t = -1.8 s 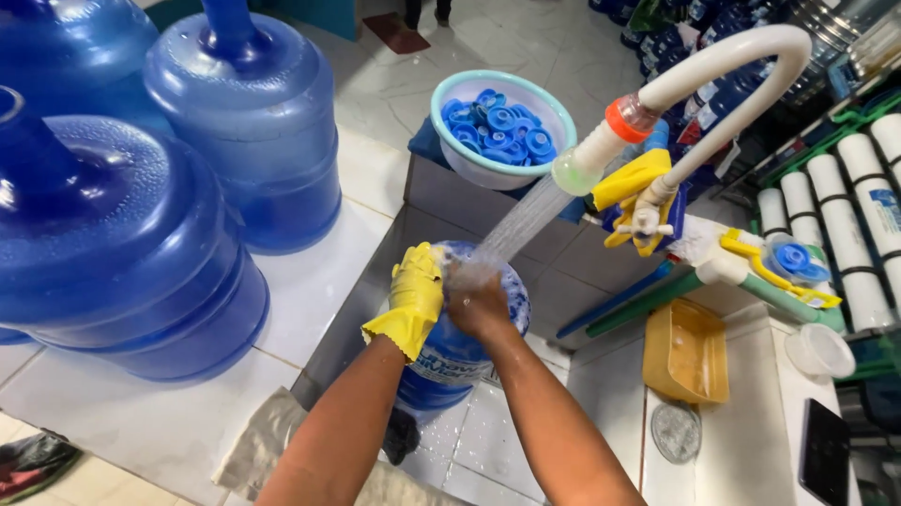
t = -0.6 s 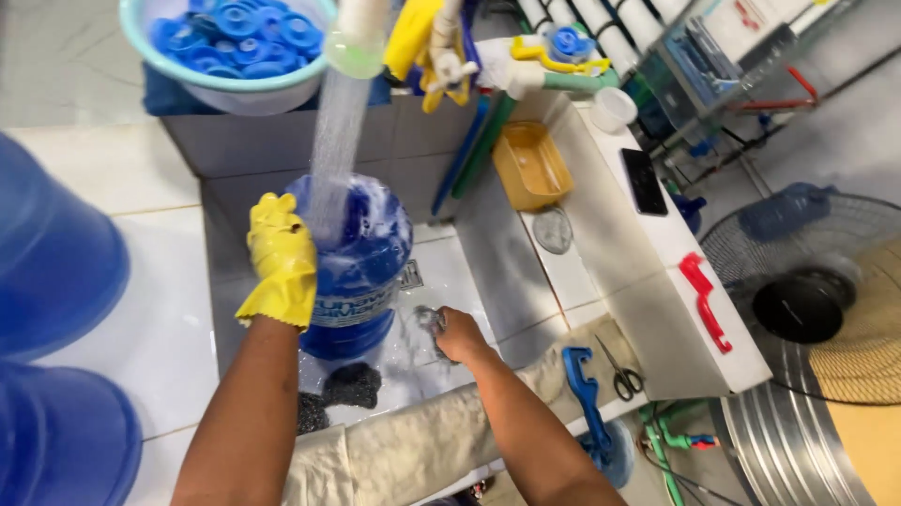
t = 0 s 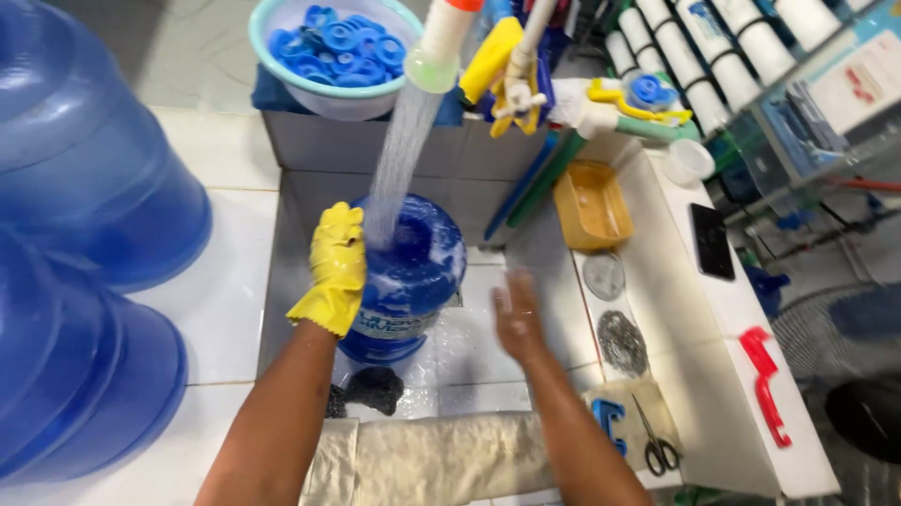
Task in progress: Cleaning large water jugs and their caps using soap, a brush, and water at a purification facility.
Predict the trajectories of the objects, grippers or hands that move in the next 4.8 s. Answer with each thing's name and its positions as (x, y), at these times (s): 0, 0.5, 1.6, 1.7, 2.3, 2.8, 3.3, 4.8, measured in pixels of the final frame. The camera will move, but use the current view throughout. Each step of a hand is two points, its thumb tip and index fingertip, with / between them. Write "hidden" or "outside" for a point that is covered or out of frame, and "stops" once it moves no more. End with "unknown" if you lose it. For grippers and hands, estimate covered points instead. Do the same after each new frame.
large blue water jug: (398, 278) (384, 271) (420, 302) (408, 285) (375, 251) (360, 268) (424, 296) (356, 259)
yellow rubber glove: (334, 267) (323, 263) (368, 308) (361, 279) (333, 248) (307, 295) (380, 328) (308, 267)
left hand: (355, 223)/(347, 202) (357, 229)/(354, 206) (400, 271)/(382, 249) (380, 238)/(374, 227) (362, 222)/(362, 211) (302, 250)/(306, 226) (422, 298)/(422, 285) (334, 222)/(331, 206)
right hand: (496, 289)/(508, 270) (408, 223)/(407, 214) (384, 241)/(378, 240) (412, 226)/(409, 218) (367, 226)/(368, 204) (401, 201)/(402, 197) (385, 242)/(390, 239) (406, 205)/(403, 214)

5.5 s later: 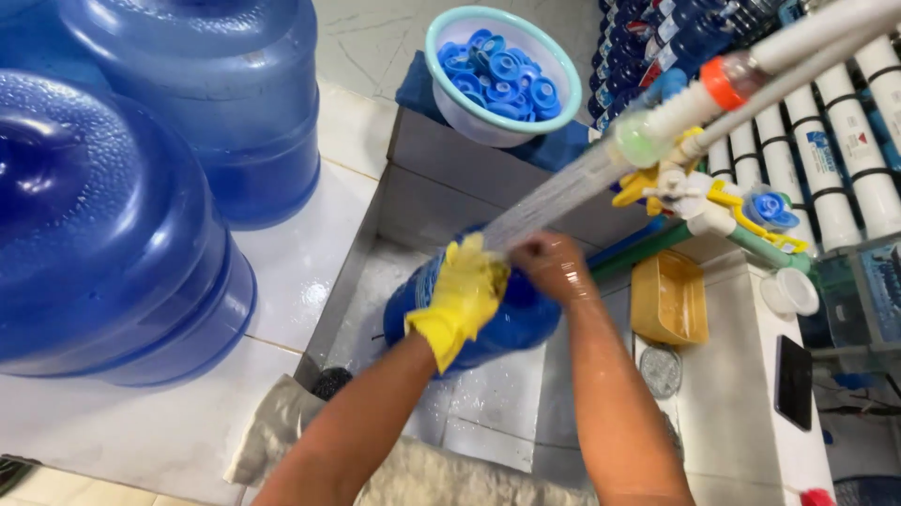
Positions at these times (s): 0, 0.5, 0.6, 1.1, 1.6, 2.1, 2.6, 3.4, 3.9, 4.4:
large blue water jug: (486, 306) (454, 287) (454, 291) (475, 335) (448, 333) (485, 354) (445, 338) (448, 299) (452, 289) (462, 272)
yellow rubber glove: (460, 297) (403, 271) (400, 281) (410, 307) (361, 383) (419, 358) (378, 378) (390, 307) (403, 262) (409, 250)
left hand: (499, 275)/(503, 265) (425, 266)/(438, 233) (447, 255)/(436, 234) (468, 298)/(454, 254) (397, 317)/(370, 318) (465, 331)/(447, 286) (400, 326)/(369, 307) (433, 277)/(413, 245) (443, 238)/(432, 218) (456, 226)/(450, 211)
right hand: (506, 246)/(512, 254) (660, 160)/(689, 154) (674, 163)/(677, 173) (520, 338)/(547, 312) (512, 340)/(520, 316) (554, 342)/(555, 322) (491, 326)/(518, 298) (658, 176)/(690, 165) (555, 250)/(565, 235) (473, 247)/(465, 235)

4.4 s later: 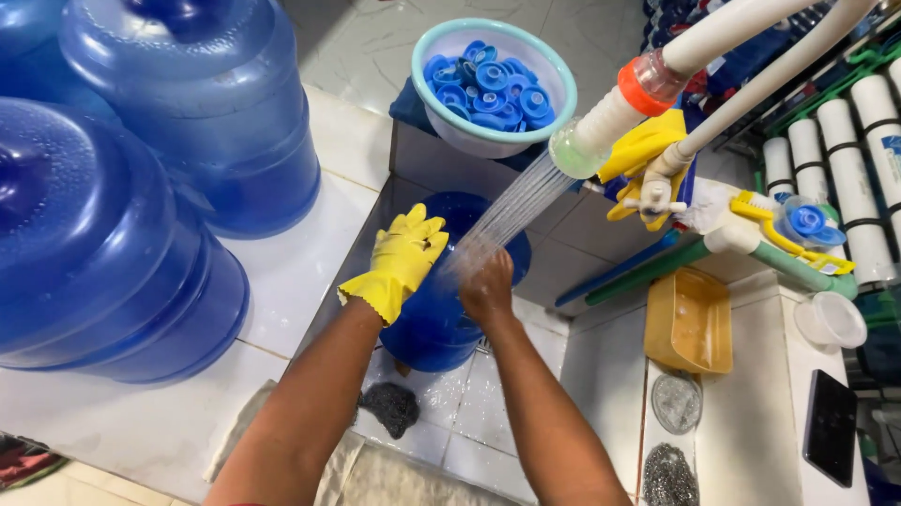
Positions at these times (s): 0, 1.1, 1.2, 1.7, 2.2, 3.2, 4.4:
large blue water jug: (450, 284) (456, 332) (457, 327) (466, 323) (455, 308) (443, 307) (416, 271)
yellow rubber glove: (398, 260) (398, 344) (404, 335) (454, 265) (423, 308) (436, 303) (371, 267)
left hand: (444, 237)/(442, 222) (443, 318)/(442, 319) (448, 313)/(449, 314) (479, 219)/(483, 228) (477, 288)/(464, 293) (482, 282)/(473, 292) (406, 239)/(403, 226)
right hand: (462, 258)/(455, 246) (422, 263)/(418, 262) (439, 269)/(435, 267) (512, 309)/(523, 288) (507, 292)/(510, 271) (501, 273)/(505, 262) (435, 281)/(470, 260)

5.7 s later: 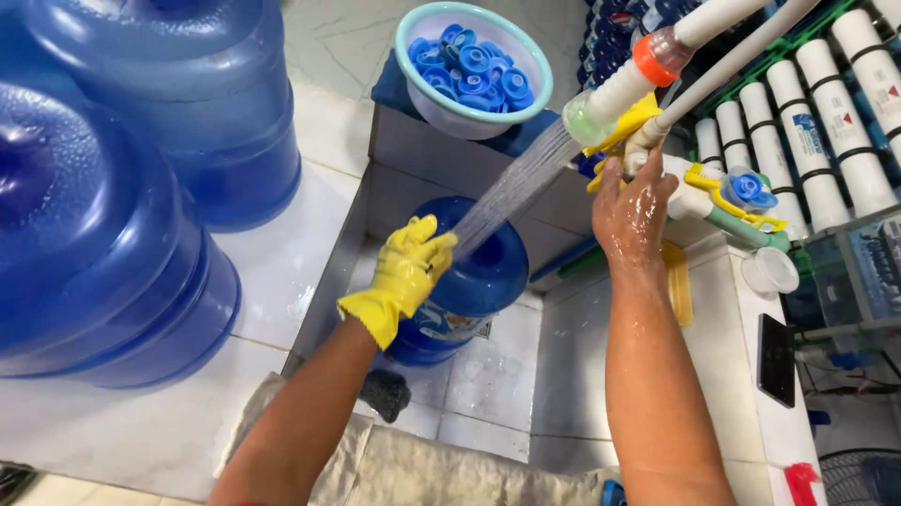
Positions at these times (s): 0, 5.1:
yellow rubber glove: (401, 277) outside
left hand: (446, 251)/(449, 235) outside
right hand: (613, 164)/(651, 150) outside

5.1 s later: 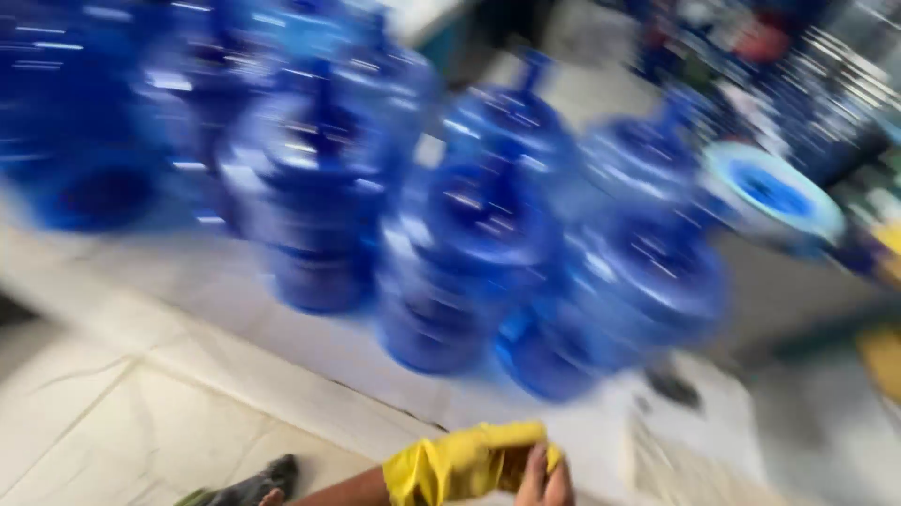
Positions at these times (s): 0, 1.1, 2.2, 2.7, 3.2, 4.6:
yellow rubber glove: (472, 461) (807, 419) (873, 335) (833, 415) (900, 379) outside
left hand: (530, 429)/(548, 449) (883, 391)/outside (802, 380)/(831, 337) (863, 355)/(894, 367) (884, 429)/(858, 400) outside
right hand: (575, 460)/(567, 461) (893, 406)/(860, 422) outside (843, 366)/(818, 375) outside outside

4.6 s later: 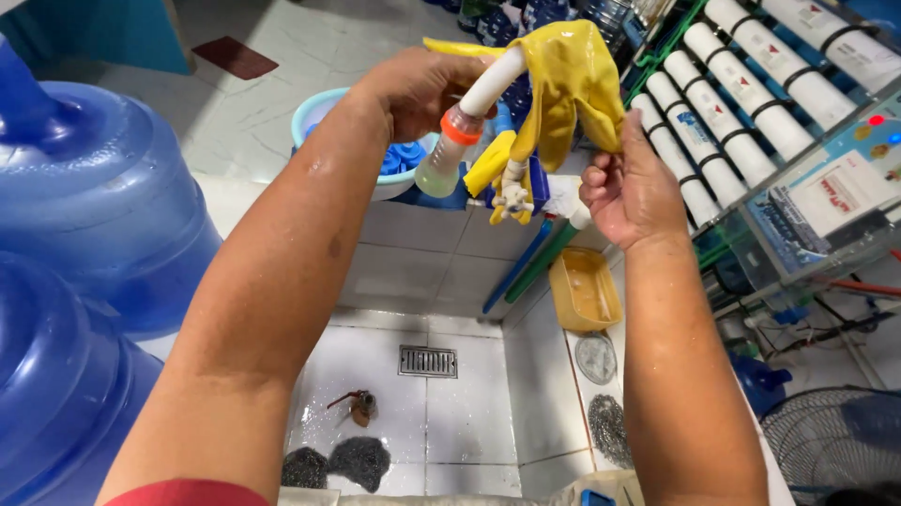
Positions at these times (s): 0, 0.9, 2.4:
left hand: (492, 55)/(500, 73) (387, 237)/(408, 244) (367, 285)/(368, 303)
right hand: (640, 109)/(612, 135) (420, 235)/(417, 236) (474, 205)/(481, 198)

